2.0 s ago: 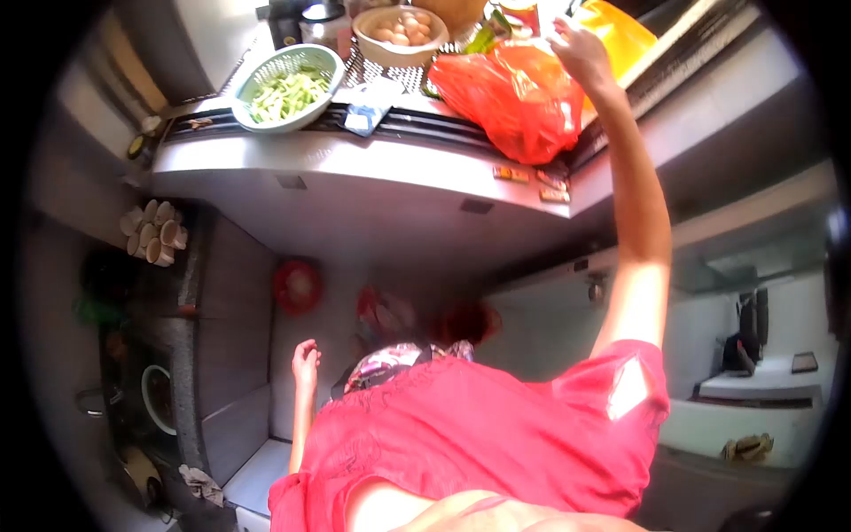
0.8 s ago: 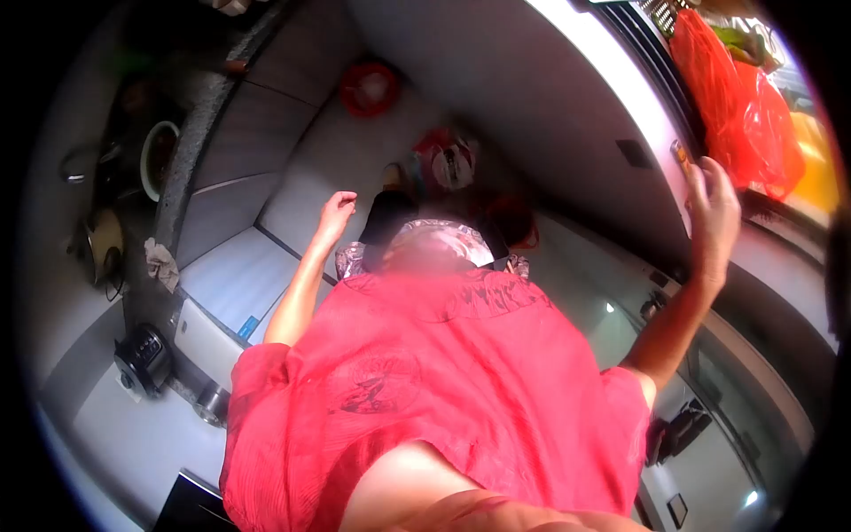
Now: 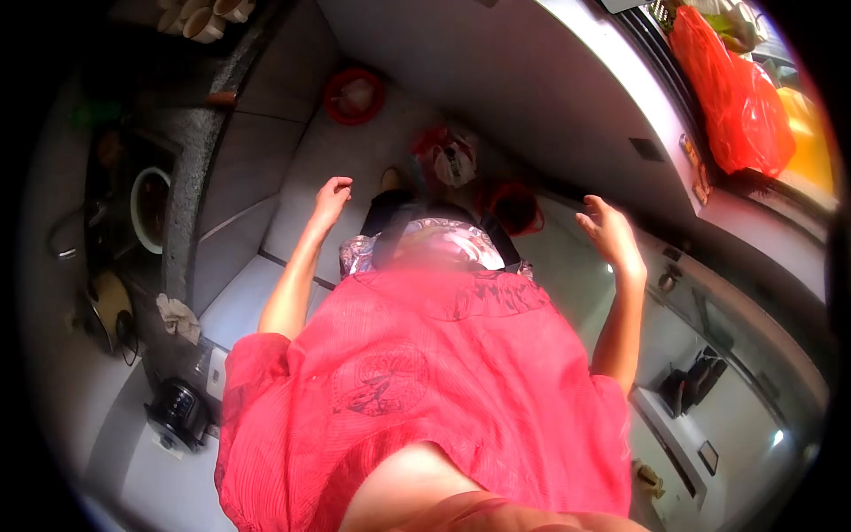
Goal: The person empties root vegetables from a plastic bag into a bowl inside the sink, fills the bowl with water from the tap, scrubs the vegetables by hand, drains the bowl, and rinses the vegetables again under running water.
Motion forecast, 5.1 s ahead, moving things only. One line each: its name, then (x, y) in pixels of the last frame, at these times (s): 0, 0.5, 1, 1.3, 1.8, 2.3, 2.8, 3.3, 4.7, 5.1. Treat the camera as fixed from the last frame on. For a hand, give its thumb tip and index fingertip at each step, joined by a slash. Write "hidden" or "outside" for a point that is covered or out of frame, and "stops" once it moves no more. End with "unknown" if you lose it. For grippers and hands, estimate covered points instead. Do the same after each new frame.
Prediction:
left hand: (348, 189)/(351, 182) (346, 193)/(349, 187) (363, 170)/(365, 165) (357, 179)/(359, 173) (380, 187)/(381, 182) (382, 180)/(384, 176) (388, 180)/(389, 178) (396, 183)/(396, 180) (368, 242)/(366, 237) (351, 240)/(350, 232)
right hand: (581, 217)/(590, 198) (580, 213)/(585, 204) (542, 253)/(547, 245) (533, 248)/(537, 239) (527, 264)/(532, 255) (519, 283)/(526, 276) (514, 282)/(520, 276) (560, 267)/(563, 261) (546, 217)/(545, 206) (691, 133)/(713, 137)

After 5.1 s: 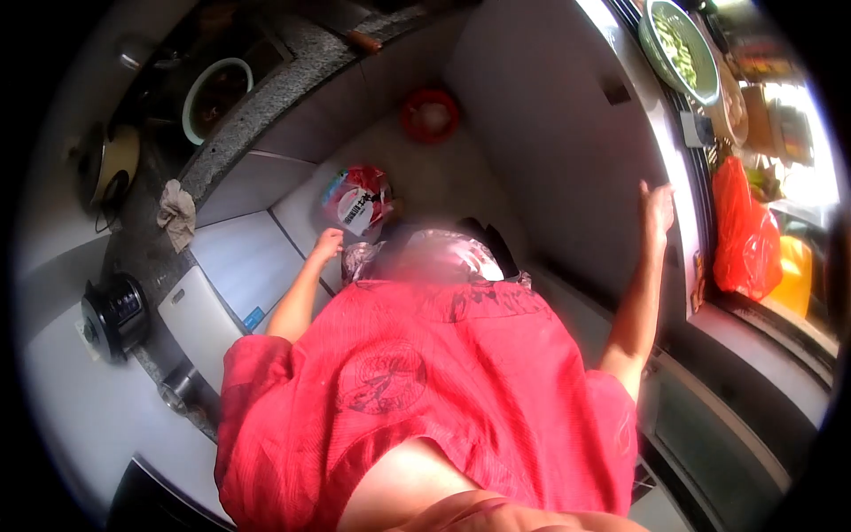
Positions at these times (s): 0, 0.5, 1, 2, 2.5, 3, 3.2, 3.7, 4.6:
left hand: (341, 237)/(342, 231) (325, 245)/(327, 248) (328, 249)/(329, 251) (328, 235)/(331, 235) (327, 254)/(329, 254) (250, 201)/(251, 198) (194, 150)/(191, 145) (218, 105)/(203, 94) (213, 117)/(221, 120)
right hand: (642, 183)/(662, 189) (660, 181)/(652, 199) (663, 187)/(656, 206) (556, 193)/(560, 192) (524, 144)/(523, 139) (476, 116)/(479, 115) (380, 76)/(384, 76) (222, 106)/(225, 85) (235, 114)/(241, 110)

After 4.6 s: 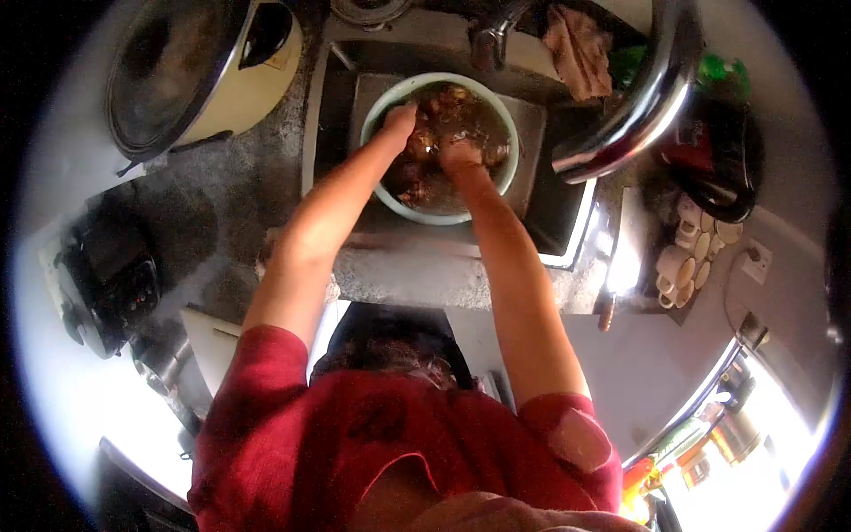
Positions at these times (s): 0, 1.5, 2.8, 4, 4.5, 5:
large brown taro root: (423, 138) (456, 195) (465, 208) (435, 217) (440, 224) (443, 192)
small dark scraper: hidden (517, 223) (514, 207) (497, 221) (477, 214) (479, 205)
left hand: (413, 102)/(416, 112) (444, 152)/(473, 177) (449, 157)/(488, 178) (415, 171)/(463, 194) (431, 164)/(451, 184) (430, 155)/(462, 163)
right hand: (446, 146)/(454, 146) (530, 226)/(524, 215) (526, 209)/(512, 214) (504, 223)/(494, 216) (481, 215)/(473, 216) (490, 208)/(482, 198)

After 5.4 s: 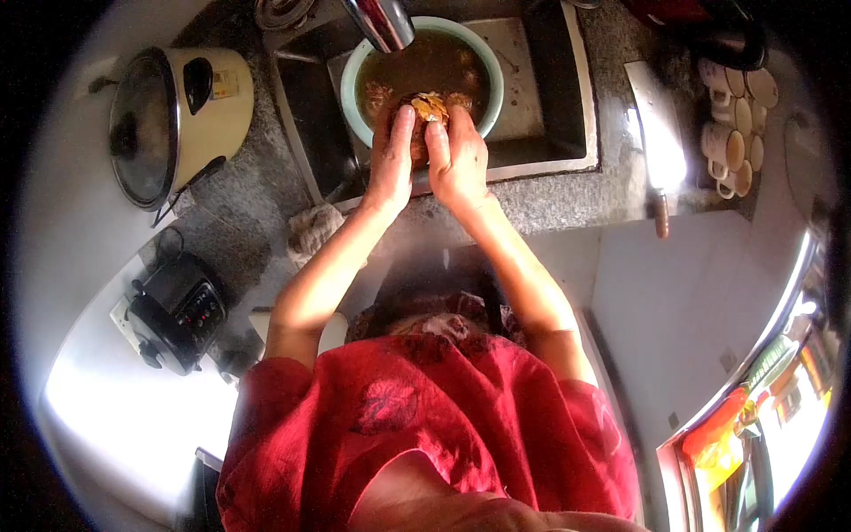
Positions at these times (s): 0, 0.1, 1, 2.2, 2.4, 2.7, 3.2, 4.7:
large brown taro root: (423, 125) (423, 124) (425, 143) (441, 137) (449, 135) (434, 143) (410, 134) (410, 154)
chrome faucet handle: hidden hidden (377, 11) hidden hidden hidden outside outside
left hand: (398, 110)/(413, 99) (395, 109)/(412, 97) (400, 122)/(438, 123) (441, 109)/(455, 112) (442, 106)/(456, 110) (417, 114)/(440, 117) (381, 118)/(408, 107) (406, 129)/(416, 118)
right hand: (426, 128)/(440, 118) (439, 122)/(441, 116) (385, 23)/(387, 20) (449, 118)/(455, 114) (455, 117)/(455, 114) (471, 116)/(461, 114) outside (432, 153)/(436, 164)

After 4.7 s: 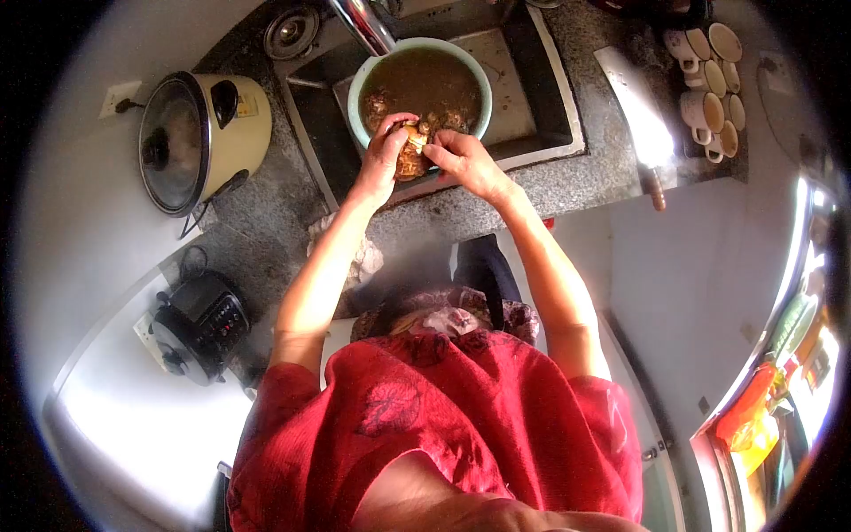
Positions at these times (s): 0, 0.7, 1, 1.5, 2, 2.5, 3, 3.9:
left hand: (405, 129)/(413, 121) (406, 129)/(414, 118) (377, 122)/(405, 113) (400, 122)/(415, 120) (412, 121)/(417, 118) (400, 116)/(417, 117) (372, 119)/(415, 121) (415, 124)/(419, 119)
right hand: (429, 147)/(435, 159) (440, 140)/(441, 144) (450, 142)/(446, 146) (430, 157)/(435, 156) (436, 156)/(434, 156) (439, 143)/(443, 154) (453, 137)/(446, 141) (442, 154)/(436, 161)

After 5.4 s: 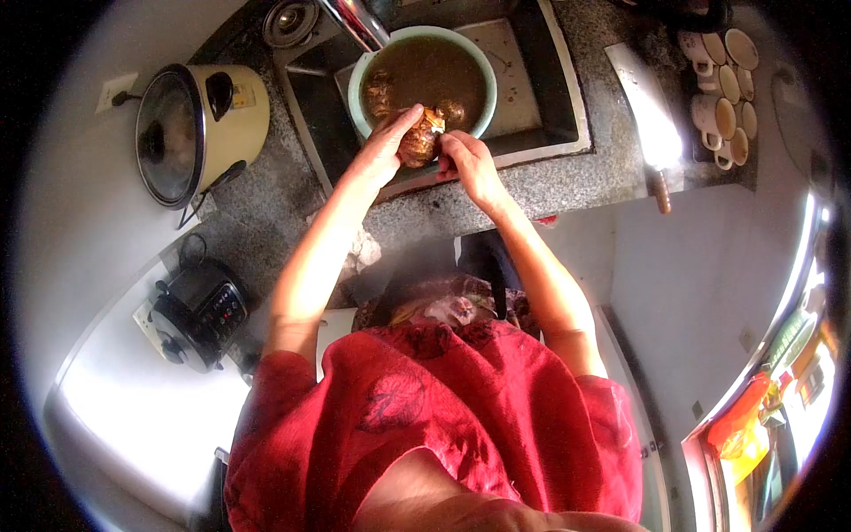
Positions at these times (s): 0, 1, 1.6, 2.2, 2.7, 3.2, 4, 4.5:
large brown taro root: (419, 137) (426, 138) (413, 127) (411, 147) (421, 90) (414, 88) (340, 152) (292, 176)
small dark scraper: (440, 141) (450, 142) (438, 143) (428, 141) (463, 115) (465, 117) (479, 126) (485, 127)
left hand: (414, 107)/(425, 110) (417, 122)/(432, 103) (430, 145)/(405, 91) (421, 133)/(423, 122) (446, 87)/(435, 69) (438, 92)/(434, 74) (347, 136)/(344, 126) (307, 176)/(291, 160)
right hand: (444, 138)/(441, 155) (455, 139)/(445, 151) (441, 143)/(442, 157) (430, 147)/(430, 159) (465, 119)/(463, 130) (461, 98)/(457, 105) (482, 107)/(479, 123) (486, 110)/(482, 106)

